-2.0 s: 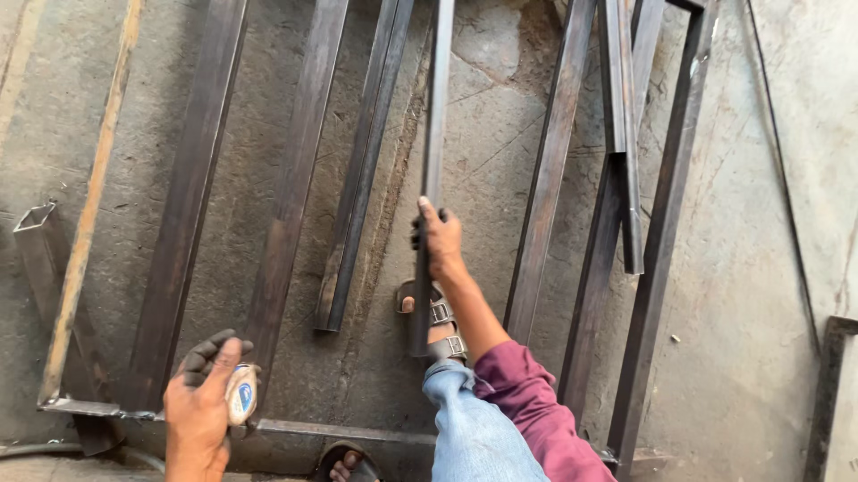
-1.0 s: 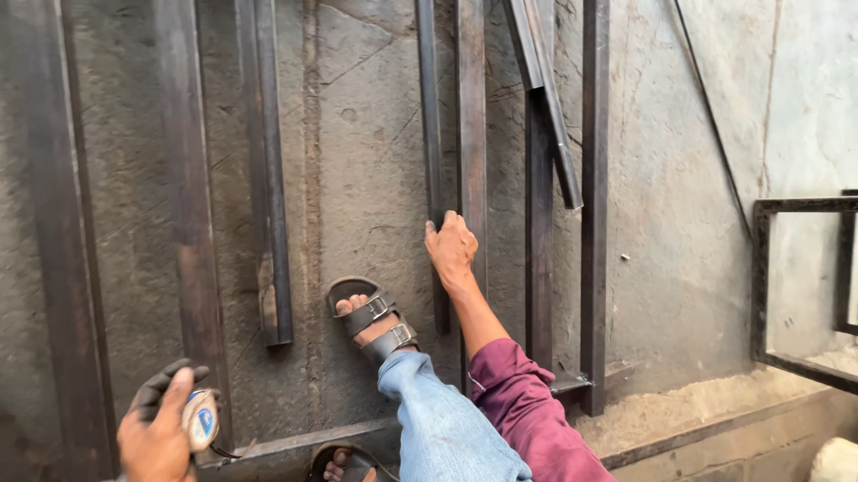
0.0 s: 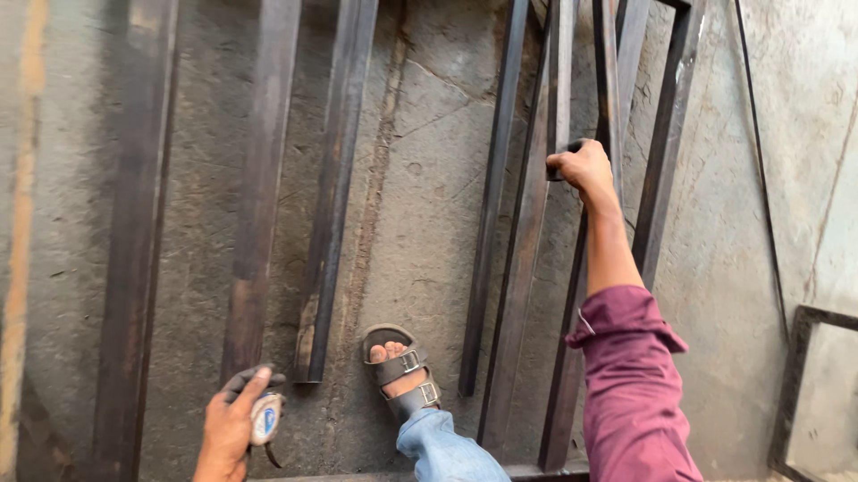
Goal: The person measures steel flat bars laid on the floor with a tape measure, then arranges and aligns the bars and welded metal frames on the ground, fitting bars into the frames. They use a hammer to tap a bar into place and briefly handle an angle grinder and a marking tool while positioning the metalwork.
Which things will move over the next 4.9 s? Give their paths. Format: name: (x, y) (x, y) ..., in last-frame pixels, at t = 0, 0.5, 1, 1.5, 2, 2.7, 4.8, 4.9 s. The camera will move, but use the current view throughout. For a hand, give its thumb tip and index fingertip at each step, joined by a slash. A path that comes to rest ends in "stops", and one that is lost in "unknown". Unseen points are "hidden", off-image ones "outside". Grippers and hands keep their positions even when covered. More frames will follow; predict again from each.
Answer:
tape measure with blue label: (265, 418) (267, 468) outside (293, 476) (294, 474) (287, 478) hidden hidden
grey steel tube with rust patches: (562, 70) (523, 111) (496, 282) (503, 213) (493, 254) (500, 279) (368, 352) (370, 344)
left hand: (263, 376)/(271, 372) (260, 426)/(266, 411) (292, 457)/(296, 440) (304, 426)/(305, 409) (301, 432)/(301, 416) (292, 434)/(290, 419) (350, 391)/(328, 385) (367, 414)/(349, 405)
right hand: (553, 162)/(563, 163) (498, 221)/(513, 214) (483, 308)/(509, 290) (479, 342)/(499, 322) (476, 340)/(501, 316) (495, 343)/(510, 342) (399, 262)/(408, 258) (389, 279)/(395, 276)

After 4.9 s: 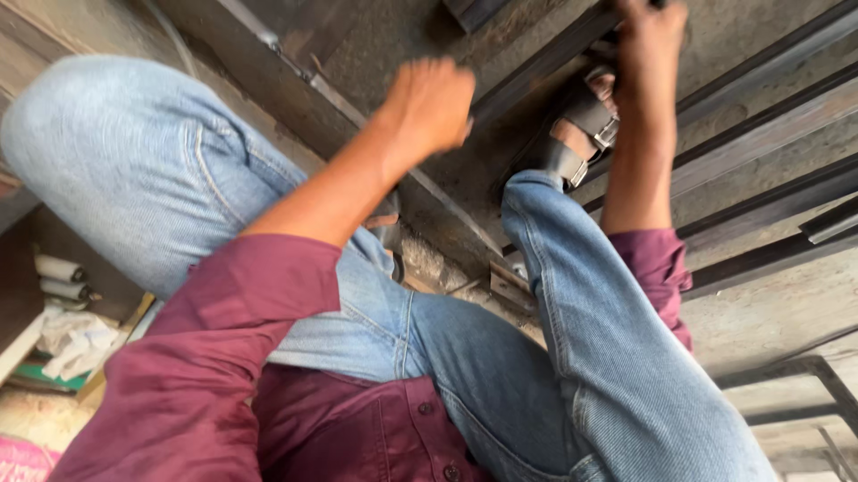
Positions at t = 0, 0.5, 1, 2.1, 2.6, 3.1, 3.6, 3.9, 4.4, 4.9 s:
grey steel tube with rust patches: (576, 37) (588, 25) outside outside outside outside outside outside outside outside
left hand: (463, 123)/(450, 99) (414, 178)/(417, 150) (406, 177)/(400, 143) (407, 179)/(403, 147) (406, 177)/(402, 145) (405, 176)/(400, 143) (405, 171)/(402, 136) (408, 169)/(405, 134) (407, 165)/(405, 129) (411, 162)/(406, 132)
right hand: outside (576, 25)/(589, 14) (555, 25)/(576, 22) (556, 33)/(580, 36) (553, 36)/(557, 40) (553, 37)/(558, 42) (553, 32)/(558, 32) (557, 30)/(562, 31) (557, 25)/(571, 31) (612, 59)/(587, 79)

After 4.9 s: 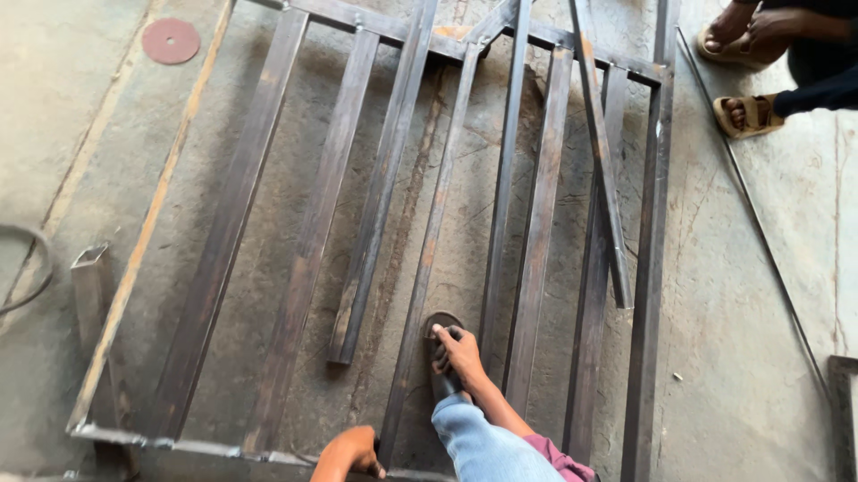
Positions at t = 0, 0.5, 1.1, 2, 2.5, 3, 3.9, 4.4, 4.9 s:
long dark blue-grey steel tube: (504, 181) (504, 181) (504, 181) (504, 181) (504, 181) (504, 181) (499, 194) (550, 197) (542, 205)
pair of side-by-side steel tubes: (385, 167) (385, 167) (385, 167) (385, 167) (385, 167) (385, 167) (385, 167) (385, 167) (367, 203)
left hand: (380, 476)/(366, 457) (382, 477)/(368, 461) (383, 475)/(370, 458) (374, 446)/(371, 438) (362, 401)/(341, 381) (315, 398)/(294, 378) (322, 389)/(297, 382) (334, 380)/(309, 372) (358, 355)/(334, 347)
right hand: (434, 323)/(435, 339) (433, 322)/(432, 337) (434, 320)/(433, 337) (436, 319)/(435, 334) (435, 319)/(433, 333) (452, 320)/(465, 320) (490, 299)/(514, 300) (540, 318)/(561, 321) (529, 299)/(555, 293)

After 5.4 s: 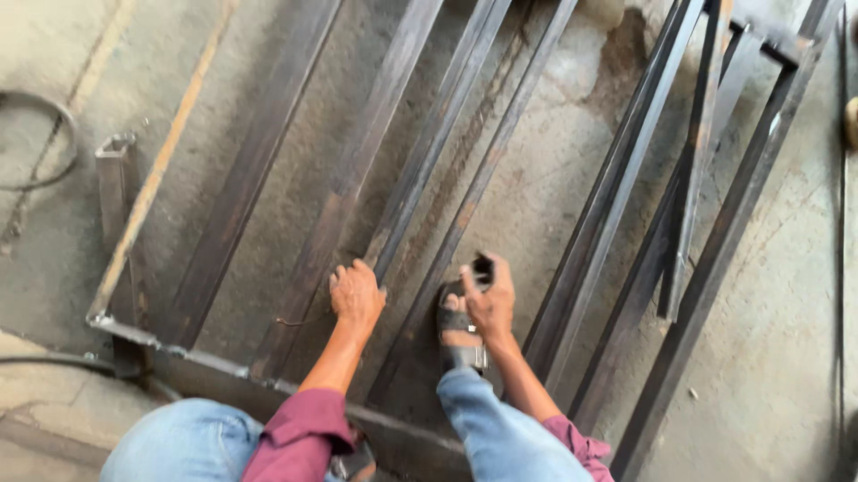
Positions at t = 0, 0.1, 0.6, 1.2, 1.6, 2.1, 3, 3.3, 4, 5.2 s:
pair of side-by-side steel tubes: (433, 131) (431, 135) (428, 108) (278, 108) (269, 100) (235, 230) (255, 153) stops
left hand: (384, 290)/(360, 272) (384, 290)/(358, 274) (362, 302)/(326, 280) (252, 266)/(207, 262) (229, 253)/(186, 246) (213, 314)/(176, 287) (335, 378)/(317, 334) (329, 369)/(308, 336) (330, 366)/(308, 337) (351, 355)/(327, 331)
right hand: (465, 268)/(482, 254) (448, 257)/(461, 243) (398, 177)/(393, 170) (324, 206)/(328, 179) (425, 249)/(429, 223) (600, 256)/(608, 240) outside outside outside outside

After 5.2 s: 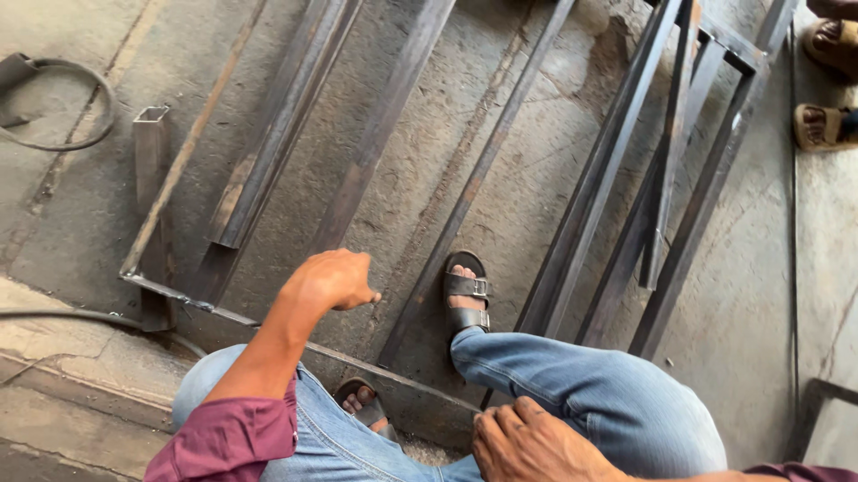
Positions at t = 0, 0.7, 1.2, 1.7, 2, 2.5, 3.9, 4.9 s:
tape measure with blue label: hidden hidden (387, 393) (352, 458) outside hidden hidden hidden
left hand: (377, 298)/(353, 280) (390, 273)/(361, 257) (399, 364)/(369, 360) outside/(178, 480) outside unknown
right hand: (494, 458)/(504, 439) (477, 401)/(493, 389) (441, 393)/(442, 384) (704, 391)/(704, 372) outside outside outside outside

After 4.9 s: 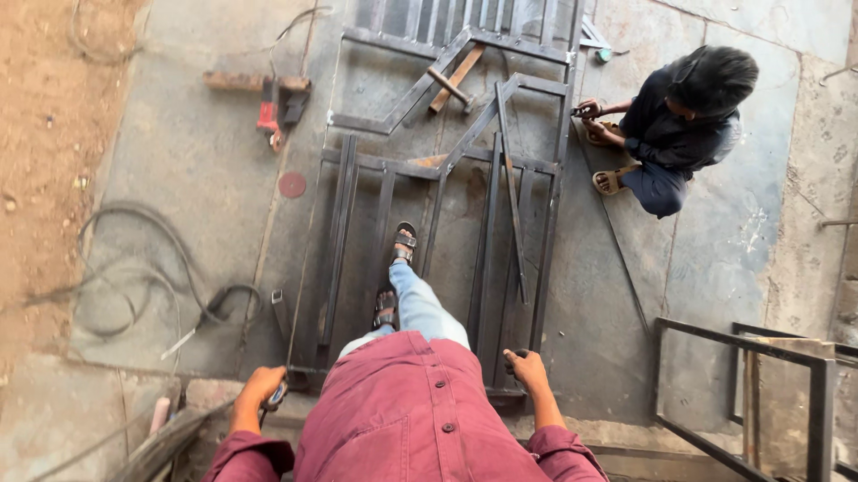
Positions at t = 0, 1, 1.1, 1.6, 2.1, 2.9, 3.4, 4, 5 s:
tape measure with blue label: (276, 395) (245, 254) (234, 232) (176, 123) (100, 127) (68, 129) (63, 150) (53, 152) (174, 114)
left hand: (292, 358)/(293, 379) (273, 223)/(263, 240) (264, 202)/(252, 216) (214, 112)/(205, 122) (140, 127)/(127, 131) (113, 150)/(91, 148) (102, 156)/(80, 160) (95, 159)/(64, 163) (214, 120)/(190, 119)
right hand: (498, 341)/(500, 352) (501, 271)/(497, 280) (493, 287)/(488, 296) (353, 292)/(348, 304) (267, 325)/(261, 343) (84, 370)/(80, 369) (155, 356)/(155, 359) (135, 359)/(132, 374) (203, 324)/(204, 336)

